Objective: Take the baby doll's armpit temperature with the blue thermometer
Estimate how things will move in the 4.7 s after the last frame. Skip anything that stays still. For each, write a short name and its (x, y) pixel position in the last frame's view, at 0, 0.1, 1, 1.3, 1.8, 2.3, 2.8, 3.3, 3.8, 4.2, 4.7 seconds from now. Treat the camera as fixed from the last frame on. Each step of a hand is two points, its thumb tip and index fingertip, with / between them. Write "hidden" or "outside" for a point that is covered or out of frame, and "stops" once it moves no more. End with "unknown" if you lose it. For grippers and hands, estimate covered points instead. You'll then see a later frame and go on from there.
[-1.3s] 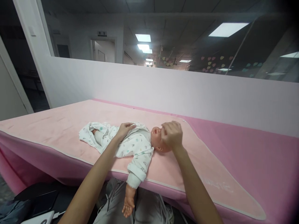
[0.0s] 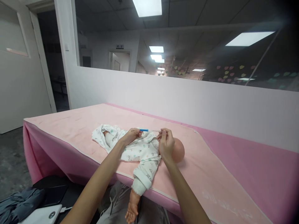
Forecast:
blue-tipped thermometer: (149, 131) (148, 130) (166, 169) stops
left hand: (140, 130)/(141, 134) (141, 133)/(142, 134) (149, 142)/(151, 140) (149, 139)/(150, 140) (147, 139)/(148, 139) (147, 139)/(149, 140) (147, 141)/(150, 140) (147, 141)/(148, 139) (147, 144)/(148, 139) (144, 133)/(146, 134) (135, 148)/(141, 140)
right hand: (164, 131)/(161, 130) (165, 131)/(161, 131) (173, 177)/(172, 182) (149, 144)/(150, 145) (151, 142)/(147, 139) (149, 142)/(147, 140) (150, 143)/(148, 140) (150, 143)/(147, 142) (150, 142)/(149, 139) (153, 143)/(151, 135) (140, 143)/(138, 141)

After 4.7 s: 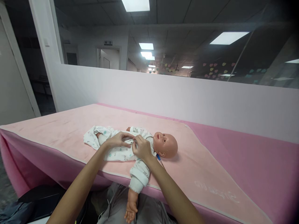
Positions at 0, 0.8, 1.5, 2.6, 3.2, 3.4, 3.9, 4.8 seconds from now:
left hand: (131, 147)/(136, 138) (132, 144)/(135, 139) (132, 139)/(135, 135) (122, 145)/(124, 141) stops
right hand: (135, 141)/(133, 140) (137, 141)/(134, 141) (133, 142)/(132, 137) (126, 141)/(126, 142) stops

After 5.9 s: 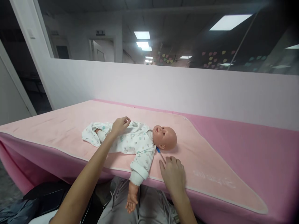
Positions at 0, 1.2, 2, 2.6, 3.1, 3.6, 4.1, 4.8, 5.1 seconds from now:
blue-tipped thermometer: (162, 156) (155, 121) (156, 156) hidden hidden hidden hidden hidden hidden
left hand: (129, 122)/(130, 124) (128, 124)/(129, 126) (131, 123)/(132, 123) (142, 136)/(143, 132) (142, 136)/(144, 134) (142, 133)/(142, 133) (141, 132)/(141, 135) (138, 135)/(137, 133) (138, 135)/(136, 133)
right hand: (164, 160)/(165, 159) (166, 115)/(173, 122) (158, 157)/(158, 160) (143, 127)/(142, 133) (145, 136)/(141, 130) (144, 136)/(140, 130) (141, 137)/(137, 131) stops

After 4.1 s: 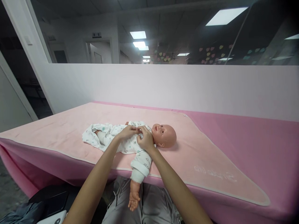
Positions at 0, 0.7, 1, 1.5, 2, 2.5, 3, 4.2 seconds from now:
left hand: (140, 131)/(141, 133) (137, 133)/(136, 132) (137, 134)/(136, 132) (139, 134)/(139, 132) (137, 133)/(137, 133) (131, 136)/(130, 137) (131, 134)/(131, 134) (131, 134)/(133, 134)
right hand: (141, 135)/(137, 129) (139, 134)/(136, 130) (142, 134)/(137, 130) (143, 133)/(138, 131) (145, 133)/(141, 129) (144, 133)/(140, 130) (135, 134)/(134, 132) (134, 135)/(135, 136)

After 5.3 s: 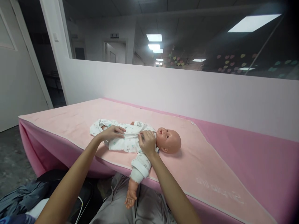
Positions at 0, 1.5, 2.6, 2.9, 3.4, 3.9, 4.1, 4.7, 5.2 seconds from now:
left hand: (124, 137)/(125, 136) (130, 129)/(132, 126) (140, 124)/(142, 125) (140, 122)/(141, 127) (142, 123)/(141, 125) (141, 125)/(137, 128) stops
right hand: (140, 134)/(139, 136) (143, 132)/(141, 132) (154, 133)/(152, 136) (147, 125)/(145, 126) (150, 134)/(151, 137) (168, 128)/(168, 133) (175, 129)/(167, 133) (180, 132)/(176, 132) (177, 131)/(173, 132)

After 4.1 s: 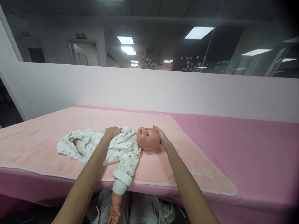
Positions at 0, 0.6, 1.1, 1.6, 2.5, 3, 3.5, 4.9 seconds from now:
right hand: (154, 125)/(147, 131) (158, 128)/(155, 128) (156, 127)/(152, 129) stops

